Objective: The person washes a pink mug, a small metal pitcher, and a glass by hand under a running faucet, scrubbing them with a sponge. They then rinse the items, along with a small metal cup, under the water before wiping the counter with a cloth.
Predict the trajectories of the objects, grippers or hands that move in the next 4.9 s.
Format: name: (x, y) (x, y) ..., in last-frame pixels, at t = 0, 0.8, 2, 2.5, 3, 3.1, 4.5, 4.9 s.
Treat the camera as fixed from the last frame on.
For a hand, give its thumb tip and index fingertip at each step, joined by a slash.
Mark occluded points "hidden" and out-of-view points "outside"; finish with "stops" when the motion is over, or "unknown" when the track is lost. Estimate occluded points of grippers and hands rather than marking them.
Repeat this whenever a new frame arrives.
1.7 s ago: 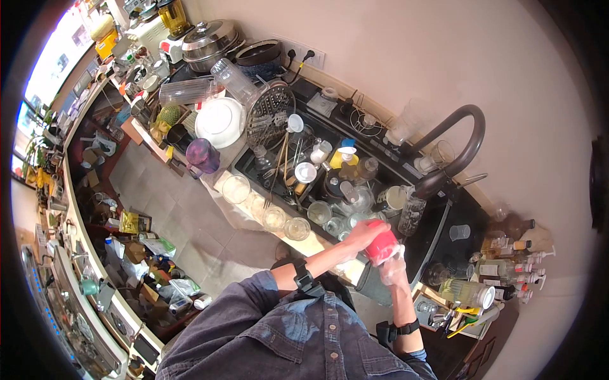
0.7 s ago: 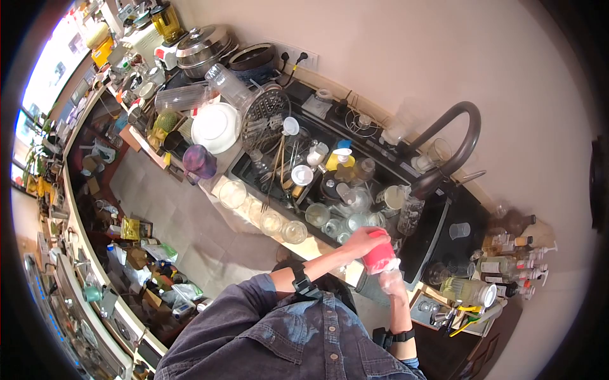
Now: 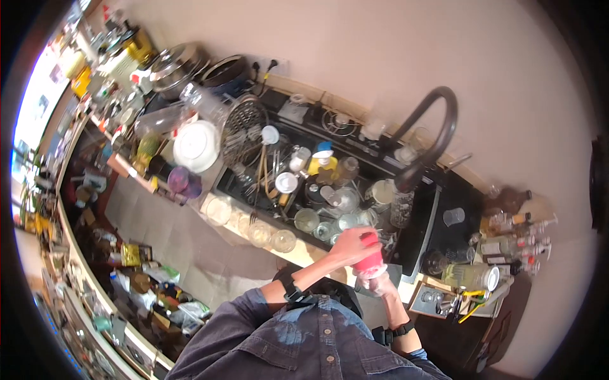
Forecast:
pink mug: (368, 255) (361, 229) (363, 228) (363, 229) (373, 224) (377, 230) hidden hidden
brownish scrubbing sponge: (372, 273) (416, 238) (441, 175) stops
left hand: (378, 246)/(375, 236) (344, 208)/(358, 214) (346, 219)/(356, 218) (346, 215)/(363, 219) (354, 217)/(365, 225) (366, 221)/(372, 230) (289, 250)/(304, 251) unknown
right hand: (361, 271)/(360, 271) (419, 246)/(412, 244) (442, 181)/(444, 175) (436, 184)/(444, 178) (371, 231)/(382, 211) (379, 227)/(385, 218) (377, 215)/(384, 205) unknown

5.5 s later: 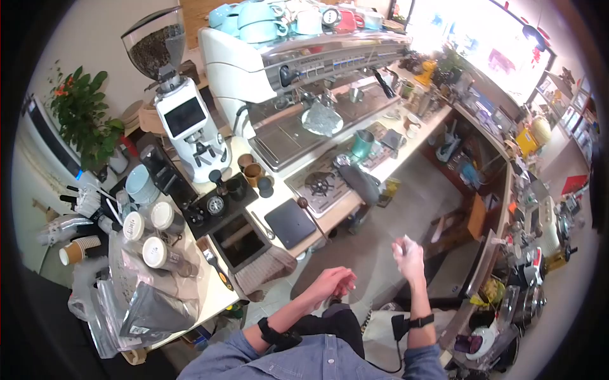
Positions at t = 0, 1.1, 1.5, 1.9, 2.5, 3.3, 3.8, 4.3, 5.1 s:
small metal pitcher: (356, 94) (354, 96) (365, 108) (413, 177) (435, 345) outside outside outside outside
left hand: (348, 272)/(355, 280) (337, 190)/(346, 193) (355, 181)/(363, 187) (387, 197)/(392, 206) (433, 327)/(431, 339) outside outside outside outside
right hand: (397, 246)/(399, 244) (354, 101)/(354, 104) (375, 117)/(373, 120) (422, 189)/(420, 192) (427, 359)/(420, 362) outside outside outside unknown

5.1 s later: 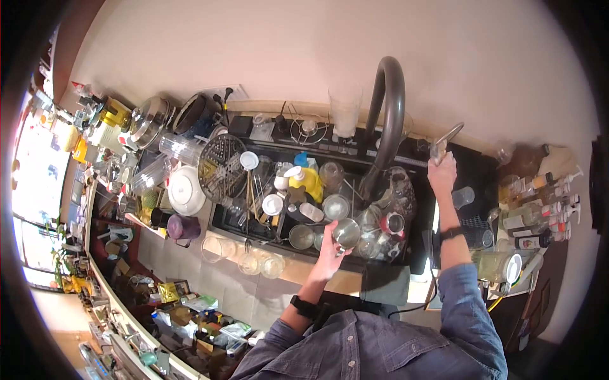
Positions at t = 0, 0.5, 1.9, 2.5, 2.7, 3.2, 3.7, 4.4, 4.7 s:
small metal pitcher: (346, 233) (360, 241) (360, 263) (353, 254) (356, 268) (356, 262) (359, 254) stops
brownish scrubbing sponge: (439, 151) (366, 245) (366, 265) (362, 258) (358, 272) (362, 263) (369, 249) (370, 248) (365, 244)
left hand: (336, 228)/(344, 225) (356, 228)/(365, 232) (357, 251)/(361, 243) (350, 236)/(357, 244) (353, 246)/(355, 243) (347, 242)/(353, 243) (348, 240)/(354, 240) (342, 231)/(351, 242) (353, 237)/(362, 251)
right hand: (433, 163)/(443, 159) (367, 262)/(362, 245) (359, 264)/(358, 259) (359, 271)/(360, 263) (350, 270)/(352, 263) (351, 266)/(356, 252) (373, 238)/(369, 249) (370, 243)/(369, 243) (358, 246)/(362, 243)

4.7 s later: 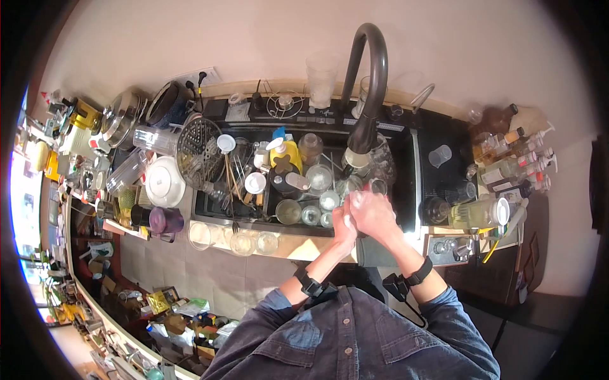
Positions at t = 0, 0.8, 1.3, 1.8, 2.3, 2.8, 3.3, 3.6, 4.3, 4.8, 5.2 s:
small metal pitcher: (351, 214) (355, 209) (351, 202) (357, 198) (353, 199) (353, 206) (354, 201) (358, 206) (354, 209) (357, 211) (360, 220)
brownish scrubbing sponge: (360, 199) (364, 192) (357, 183) (363, 183) (368, 180) (353, 192) (360, 183) (367, 190) (369, 195) (368, 197) (367, 203)
left hand: (346, 197)/(356, 210) (347, 199)/(350, 197) (341, 191)/(350, 188) (346, 186)/(357, 186) (340, 188)/(352, 185) (350, 200)/(356, 209) (341, 194)/(351, 189) (345, 196)/(351, 196) (353, 205)/(354, 200) (345, 204)/(356, 203) (356, 214)/(358, 220)
right hand: (353, 203)/(356, 201) (363, 204)/(366, 196) (358, 196)/(358, 185) (374, 181)/(362, 184) (363, 200)/(368, 178) (358, 195)/(351, 190) (376, 189)/(365, 180) (380, 187)/(369, 187) (368, 184)/(367, 199) (372, 189)/(369, 201) (362, 201)/(365, 210)

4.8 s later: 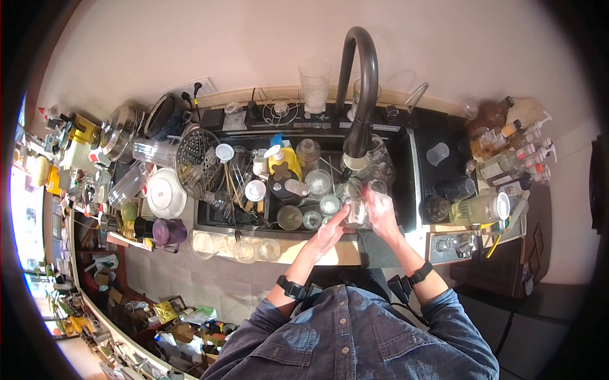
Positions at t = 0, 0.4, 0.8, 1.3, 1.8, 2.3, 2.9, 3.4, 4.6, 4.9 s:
small metal pitcher: (356, 214) (360, 222) (366, 215) (362, 217) (360, 224) (350, 216) (345, 225) (348, 226) (345, 227) (334, 216)
brownish scrubbing sponge: (366, 199) (366, 206) (378, 204) hidden hidden hidden (349, 226) (355, 229) (364, 227) (371, 211)
left hand: (344, 208)/(355, 206) (355, 218)/(358, 223) (350, 209)/(354, 213) (343, 210)/(352, 210) (354, 210)/(358, 217) (339, 206)/(350, 206) (331, 208)/(335, 203) (339, 204)/(345, 204) (357, 226)/(346, 211) (325, 206)/(332, 204)
right hand: (369, 192)/(368, 204) (360, 205)/(365, 213) (378, 192)/(375, 206) (375, 193)/(363, 195) (361, 205)/(362, 208) (365, 203)/(364, 211) (340, 232)/(341, 226) (355, 209)/(349, 211) (360, 210)/(350, 213) (378, 194)/(372, 193)

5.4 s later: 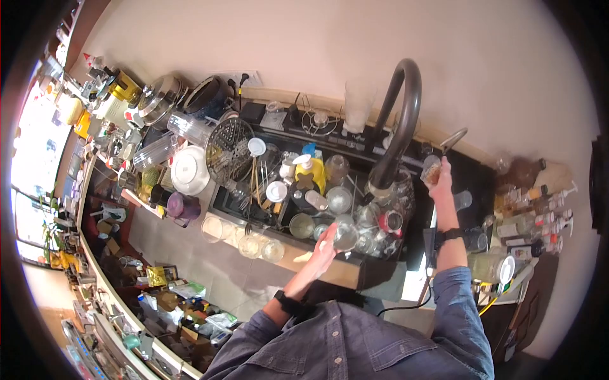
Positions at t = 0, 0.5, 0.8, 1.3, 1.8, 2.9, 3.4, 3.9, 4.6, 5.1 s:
small metal pitcher: (344, 234) (342, 237) (345, 240) (339, 237) (349, 233) hidden hidden (385, 217) (373, 206) (365, 199)
brownish scrubbing sponge: (432, 172) (439, 147) (435, 153) stops
left hand: (331, 226)/(343, 226) (331, 228)/(340, 228) (337, 228)/(343, 228) (329, 228)/(335, 230) (340, 225)/(344, 222) (363, 183)/(368, 189) (359, 184)/(357, 186) (368, 180)/(375, 183) (350, 187)/(360, 191) (356, 188)/(363, 185)
right hand: (442, 159)/(435, 160) (437, 150)/(442, 144) (430, 155)/(435, 149) (353, 165)/(350, 145) (359, 191)/(359, 197) (367, 185)/(366, 193) (359, 179)/(356, 187) (392, 207)/(387, 215) (356, 190)/(355, 195) (377, 200)/(373, 201)

